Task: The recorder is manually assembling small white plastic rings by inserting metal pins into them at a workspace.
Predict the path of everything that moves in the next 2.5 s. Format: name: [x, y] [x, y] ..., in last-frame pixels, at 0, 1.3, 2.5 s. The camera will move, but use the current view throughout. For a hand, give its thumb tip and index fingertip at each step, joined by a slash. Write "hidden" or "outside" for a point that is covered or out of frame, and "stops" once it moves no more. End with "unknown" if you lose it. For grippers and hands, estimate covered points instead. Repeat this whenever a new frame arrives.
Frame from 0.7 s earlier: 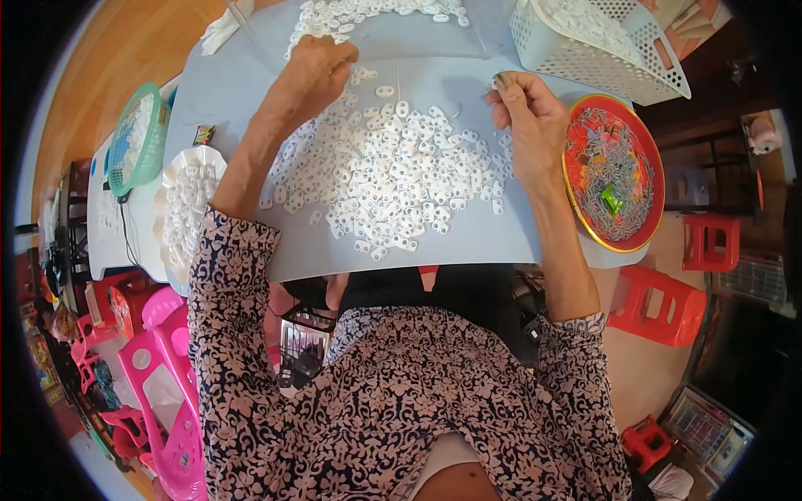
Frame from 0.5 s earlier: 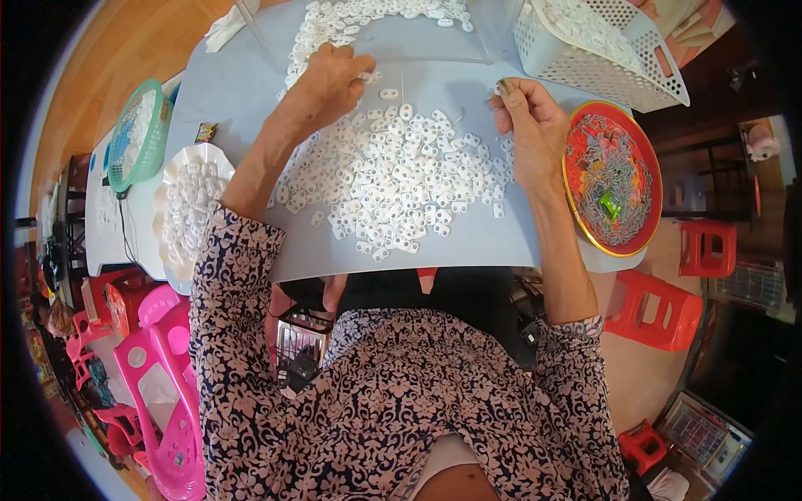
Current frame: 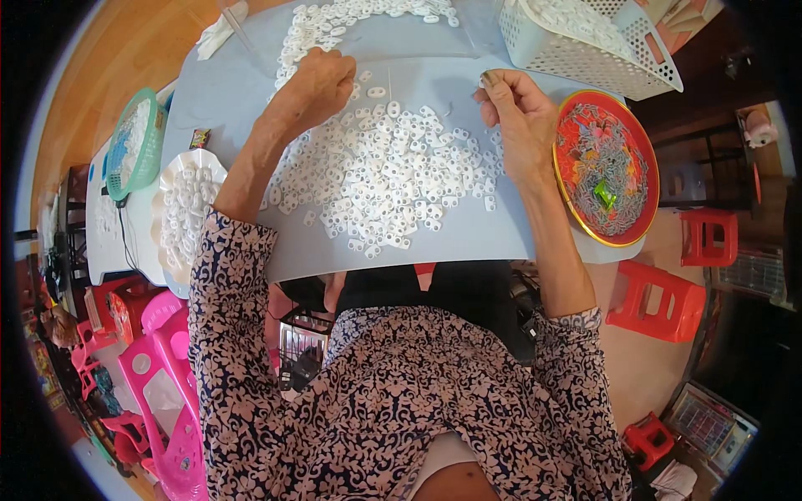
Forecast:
small white plastic ring with metal pin: [482, 83] [457, 90] [445, 97]
left hand: [344, 78]/[341, 84] [423, 87]/[433, 87] [427, 93]/[439, 91]
right hand: [488, 78]/[482, 82] [464, 85]/[454, 87] [459, 88]/[451, 84]

